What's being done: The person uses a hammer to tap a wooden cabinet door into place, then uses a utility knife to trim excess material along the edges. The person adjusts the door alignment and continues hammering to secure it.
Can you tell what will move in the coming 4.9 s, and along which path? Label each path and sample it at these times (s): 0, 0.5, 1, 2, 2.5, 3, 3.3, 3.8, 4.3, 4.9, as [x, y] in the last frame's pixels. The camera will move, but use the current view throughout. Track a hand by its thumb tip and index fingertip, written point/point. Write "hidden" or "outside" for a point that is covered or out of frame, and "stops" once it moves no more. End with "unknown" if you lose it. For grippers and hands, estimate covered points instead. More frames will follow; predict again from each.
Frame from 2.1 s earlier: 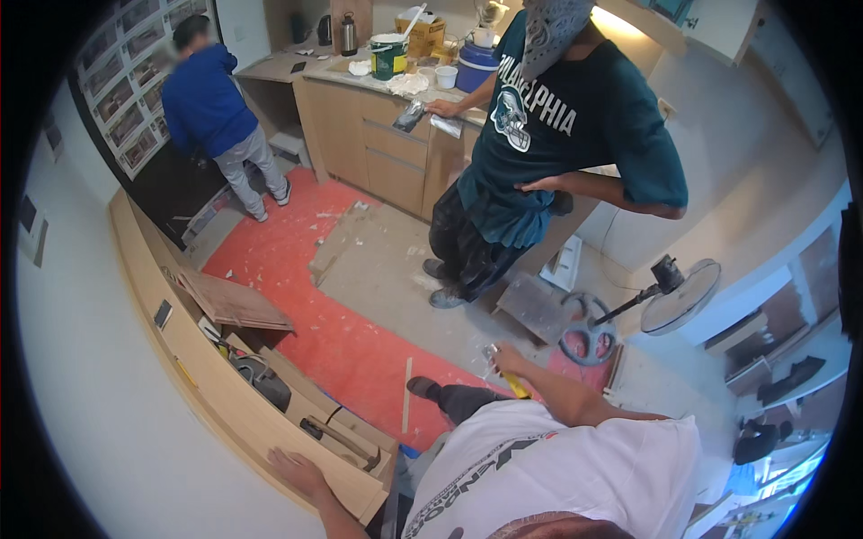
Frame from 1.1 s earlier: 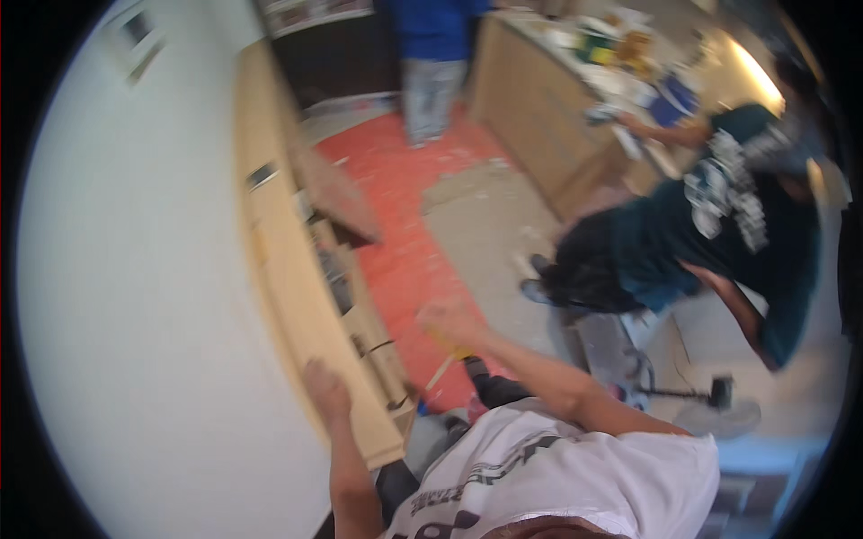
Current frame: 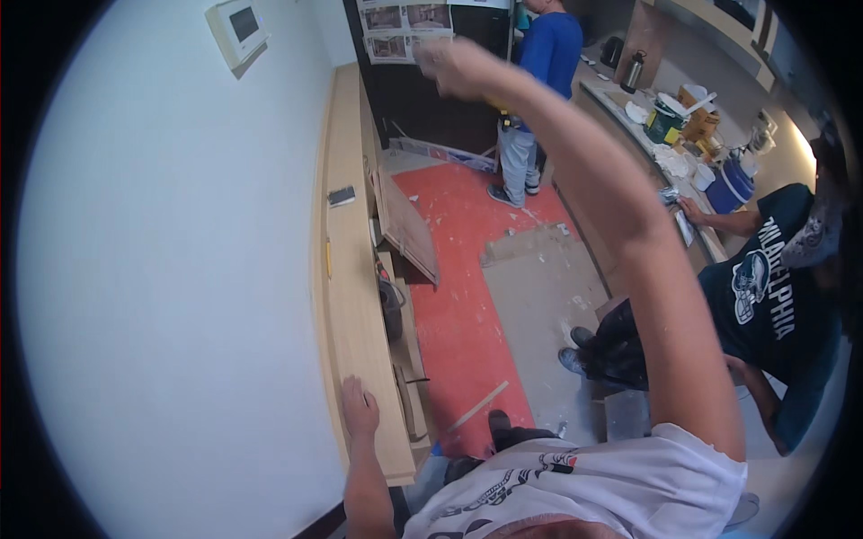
yellow utility knife: [499, 108] hidden hidden hidden hidden [457, 387] [454, 351] [445, 274] [442, 258] [451, 329]
right hand: [445, 69]/[438, 63] [433, 229]/[434, 229] [446, 290]/[444, 284] [432, 321]/[432, 321] [398, 239]/[399, 238] [415, 382]/[413, 379] [411, 339]/[409, 334] [403, 263]/[401, 261] [401, 246]/[400, 245] [418, 373]/[412, 365]

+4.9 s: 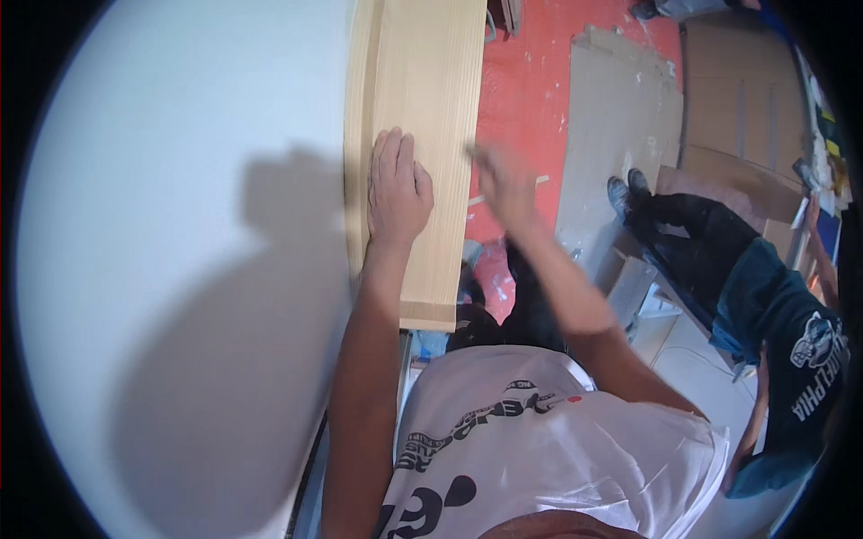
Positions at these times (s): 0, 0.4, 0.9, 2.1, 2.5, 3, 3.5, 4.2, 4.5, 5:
yellow utility knife: [554, 108] [536, 190] hidden hidden hidden hidden [496, 290] [538, 288] [552, 287] [604, 277]
left hand: [418, 163]/[409, 136] [417, 153]/[409, 127] [418, 140]/[411, 114] [418, 156]/[415, 130] [429, 153]/[429, 123] [420, 158]/[419, 129] [421, 144]/[417, 117] [436, 131]/[430, 105] [485, 206]/[478, 164] [503, 53]/[496, 13]
right hand: [480, 152]/[474, 138] [472, 160]/[474, 151] [466, 286]/[457, 283] [487, 105]/[486, 99] outside [485, 137]/[482, 126] [457, 282]/[455, 274] [461, 278]/[459, 270] [565, 240]/[558, 245] [588, 251]/[589, 241]

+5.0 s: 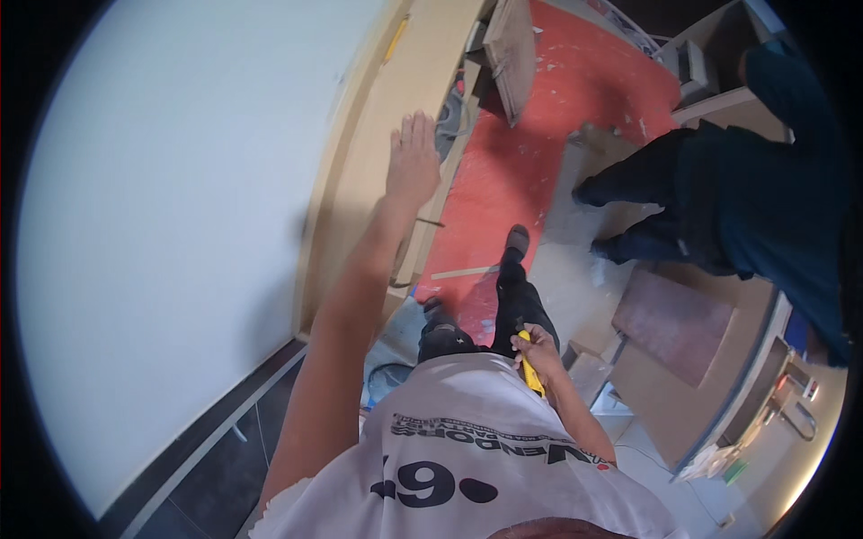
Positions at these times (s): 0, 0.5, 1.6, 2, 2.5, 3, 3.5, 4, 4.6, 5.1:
yellow utility knife: [529, 364] [604, 269] [474, 123] [478, 116] [515, 183] [463, 39] hidden hidden hidden hidden
long metal file: hidden hidden hidden hidden hidden hidden hidden hidden [513, 128] [438, 82]
left hand: [433, 154]/[426, 118] [493, 156]/[492, 142] [430, 172]/[413, 151] [444, 138]/[438, 109] [432, 141]/[435, 108] [435, 136]/[434, 104] [432, 148]/[435, 121] [439, 144]/[439, 123] [454, 151]/[450, 122] [406, 157]/[384, 141]
right hand: [512, 339]/[518, 330] [592, 241]/[593, 237] [444, 106]/[455, 111] [459, 92]/[467, 94] [498, 158]/[506, 158] [453, 16]/[468, 26] [474, 73]/[475, 73] [444, 68]/[450, 72] [534, 158]/[531, 159] [481, 114]/[487, 114]

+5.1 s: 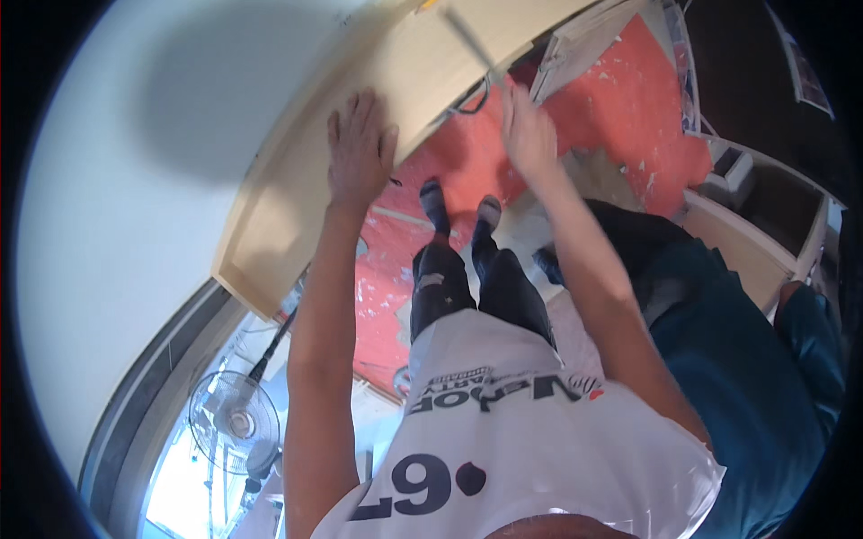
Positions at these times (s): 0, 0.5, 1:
long metal file: [477, 51] [479, 60] [468, 131]
right hand: [502, 116]/[510, 117] [504, 116]/[512, 117] [504, 150]/[508, 149]

